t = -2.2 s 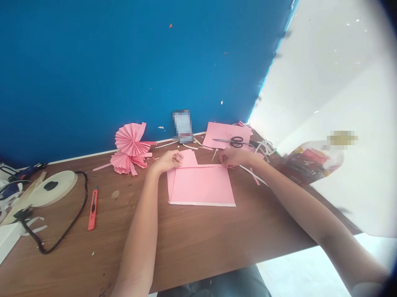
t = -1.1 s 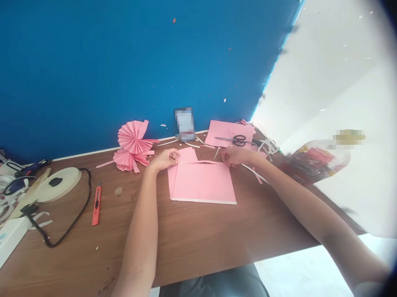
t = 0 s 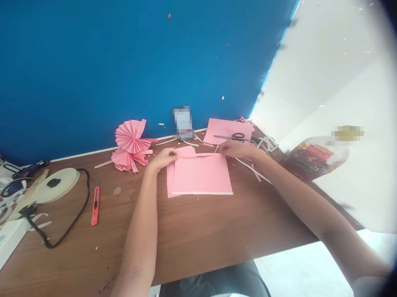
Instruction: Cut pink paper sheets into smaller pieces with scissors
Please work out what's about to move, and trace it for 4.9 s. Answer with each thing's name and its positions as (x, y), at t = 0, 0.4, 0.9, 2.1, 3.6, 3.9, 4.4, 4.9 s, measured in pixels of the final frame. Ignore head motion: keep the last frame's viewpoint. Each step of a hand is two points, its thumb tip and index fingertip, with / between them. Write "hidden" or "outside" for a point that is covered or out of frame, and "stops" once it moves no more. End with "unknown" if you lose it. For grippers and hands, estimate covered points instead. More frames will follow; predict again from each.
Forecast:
narrow pink paper strip: (198, 155) (199, 154) (200, 153) (205, 161) (202, 158) stops
left hand: (180, 157)/(179, 157) (180, 155)/(179, 155) (181, 155)/(179, 155) (188, 169)/(186, 168) (182, 159)/(181, 158) stops
right hand: (224, 155)/(224, 157) (223, 153)/(223, 156) (224, 151)/(224, 154) (233, 154)/(230, 155) (232, 159)/(225, 159) (231, 160)/(225, 159) (230, 160)/(225, 160) (227, 160)/(224, 158)

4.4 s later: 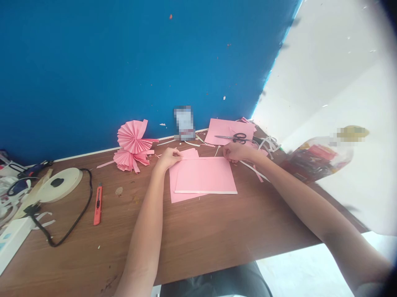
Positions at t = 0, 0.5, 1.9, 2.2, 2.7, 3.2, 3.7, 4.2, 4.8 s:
pink paper sheet with white taped edge: (205, 176) (205, 176) (205, 177) (201, 171) (198, 169) (201, 173) (199, 174) (207, 173) (207, 171)
left hand: (182, 159)/(183, 158) (181, 160)/(182, 158) (203, 167)/(201, 160) (199, 161)/(203, 152) (197, 158)/(199, 154) (201, 153)/(198, 157) (197, 156)/(197, 158) (203, 155)/(203, 158) (196, 155)/(195, 158)
right hand: (231, 161)/(227, 160) (229, 160)/(226, 158) (221, 150)/(226, 152) (215, 147)/(216, 148) (215, 149)/(214, 148) (218, 145)/(217, 137) (217, 155)/(207, 149) (211, 155)/(207, 154) (213, 155)/(208, 153)

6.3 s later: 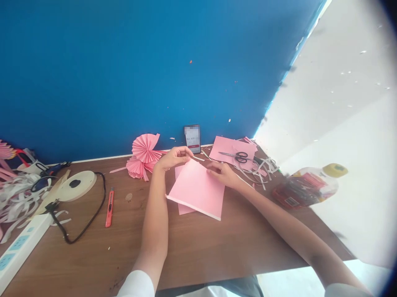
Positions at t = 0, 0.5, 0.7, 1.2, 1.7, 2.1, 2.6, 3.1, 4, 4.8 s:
pink paper sheet with white taped edge: (199, 189) (213, 184) (216, 177) (213, 160) (217, 161) (217, 161) (216, 161) (216, 160) (212, 166) (212, 158)
left hand: (192, 159)/(193, 157) (190, 148)/(194, 154) (196, 157)/(195, 161) (192, 151)/(198, 166) (199, 174)/(198, 175) (197, 176)/(198, 174) (197, 171)/(195, 174) (188, 165)/(188, 162) (192, 159)/(191, 164) (193, 155)/(195, 159)
right hand: (210, 170)/(206, 168) (224, 155)/(220, 161) (224, 162)/(225, 159) (233, 153)/(233, 149) (235, 150)/(236, 149) (236, 150)/(236, 149) (235, 151)/(235, 150) (233, 152)/(234, 151) (224, 161)/(228, 157) (227, 158)/(227, 154)

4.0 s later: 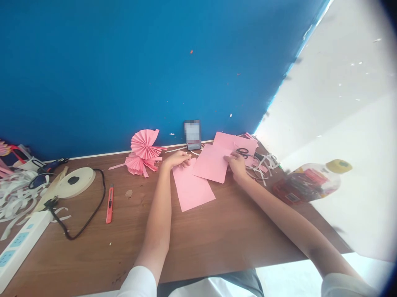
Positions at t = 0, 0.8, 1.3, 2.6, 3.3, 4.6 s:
pink paper sheet with white taped edge: (212, 163) (213, 154) (208, 161) (208, 165) (206, 167) (202, 160)
left hand: (193, 155)/(191, 160) (193, 151)/(195, 155) (194, 149)/(195, 149) (193, 151)/(192, 151) (186, 146)/(193, 147) (194, 159)/(195, 154)
right hand: (225, 157)/(229, 153) (229, 154)/(228, 150) (223, 157)/(222, 156) (221, 158)/(220, 158) (219, 160)/(218, 159) (239, 155)/(238, 150)

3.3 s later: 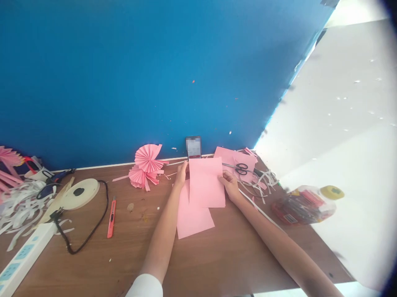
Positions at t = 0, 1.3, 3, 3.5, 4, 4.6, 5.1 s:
pink paper sheet with white taped edge: (207, 182) (203, 175) (201, 178) (191, 184) stops
black-handled scissors: (236, 167) (236, 167) (224, 169) (228, 176) stops
left hand: (188, 162)/(195, 162) (195, 174)/(196, 169) (193, 175)/(195, 170) (185, 178)/(187, 173) (185, 178)/(187, 173) (184, 177)/(184, 172) (184, 177)/(184, 172)
right hand: (219, 176)/(218, 175) (239, 170)/(239, 165) (224, 171)/(220, 168) (227, 178)/(224, 179) stops

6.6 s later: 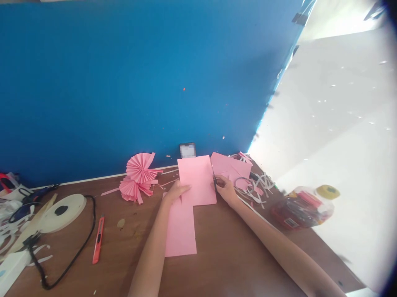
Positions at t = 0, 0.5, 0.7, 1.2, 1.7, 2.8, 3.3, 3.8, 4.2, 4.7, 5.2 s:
pink paper sheet with white taped edge: (197, 181) (188, 172) (189, 173) (183, 168) (181, 167) (181, 166) stops
left hand: (192, 186)/(191, 182) (186, 179)/(184, 173) (188, 181)/(185, 174) (185, 178)/(180, 173) (184, 178)/(180, 173) stops

